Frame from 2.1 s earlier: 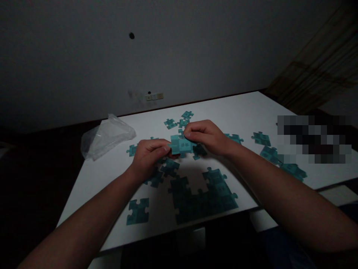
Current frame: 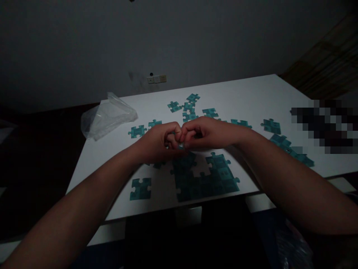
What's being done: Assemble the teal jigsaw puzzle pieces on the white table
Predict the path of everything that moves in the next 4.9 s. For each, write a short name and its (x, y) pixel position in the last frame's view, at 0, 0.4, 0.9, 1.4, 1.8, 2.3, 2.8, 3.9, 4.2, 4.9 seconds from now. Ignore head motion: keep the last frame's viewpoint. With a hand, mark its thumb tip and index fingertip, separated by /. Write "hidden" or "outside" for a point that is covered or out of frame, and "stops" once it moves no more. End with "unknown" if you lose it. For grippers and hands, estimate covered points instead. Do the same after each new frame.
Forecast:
teal jigsaw piece: (185, 158) (182, 158) (183, 157) (185, 157) (186, 155) (191, 145) (189, 144) (217, 90) (241, 134) (237, 167)
left hand: (185, 155)/(177, 142) (185, 149)/(176, 145) (186, 146)/(178, 143) (184, 147)/(178, 143) (186, 147)/(178, 146) (184, 143)/(173, 147) (180, 145)/(170, 152) (175, 137)/(177, 128) (178, 140)/(178, 130) (183, 137)/(180, 129)
right hand: (184, 151)/(181, 146) (189, 150)/(184, 148) (190, 151)/(185, 149) (190, 151)/(186, 149) (191, 148)/(186, 146) (191, 142)/(184, 142) (193, 142)/(186, 141) (223, 85)/(212, 82) (252, 127)/(240, 130) (245, 161)/(236, 161)

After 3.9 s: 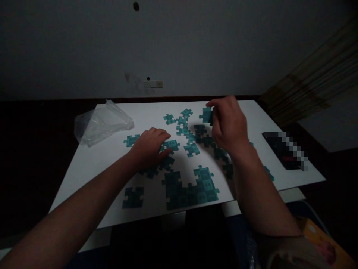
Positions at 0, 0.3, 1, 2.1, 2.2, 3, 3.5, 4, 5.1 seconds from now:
teal jigsaw piece: (208, 115) (222, 153) (216, 176) (218, 178) (218, 177) (223, 177) (222, 178) (222, 178) (224, 181)
left hand: (169, 149)/(171, 139) (172, 151)/(172, 141) (176, 150)/(174, 141) (183, 192)/(191, 171) (183, 193)/(191, 171) (184, 188)/(189, 163) (186, 189)/(187, 168) (184, 189)/(189, 168) (188, 188)/(190, 170)
right hand: (213, 113)/(204, 108) (231, 150)/(223, 151) (226, 175)/(219, 174) (223, 199)/(211, 182) (223, 198)/(210, 182) (230, 179)/(222, 175) (222, 177)/(228, 191) (222, 178)/(228, 191) (227, 165)/(223, 169)

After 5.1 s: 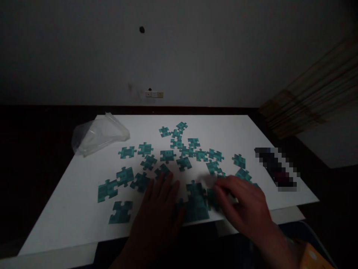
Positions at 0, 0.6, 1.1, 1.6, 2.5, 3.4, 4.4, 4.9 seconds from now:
teal jigsaw piece: (182, 126) (185, 124) (201, 131) (204, 133) outside (182, 187) (183, 174) (180, 164)
left hand: (178, 204)/(181, 185) (180, 207)/(179, 186) (175, 210)/(178, 189) (168, 214)/(175, 190) outside (174, 238)/(186, 215) stops
right hand: (215, 183)/(211, 188) (187, 130)/(179, 124) (200, 137)/(198, 130) (201, 134)/(203, 133) outside (187, 189)/(181, 182) (188, 175)/(183, 169) (183, 166)/(179, 160)

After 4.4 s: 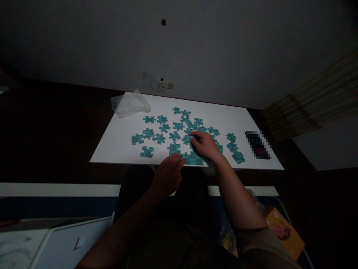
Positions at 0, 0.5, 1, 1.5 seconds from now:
left hand: (179, 174)/(189, 162) (178, 176)/(189, 162) (182, 177)/(190, 161) (163, 153)/(165, 141)
right hand: (191, 139)/(188, 136) (188, 134)/(185, 131) (189, 138)/(183, 137) (190, 116)/(185, 113)

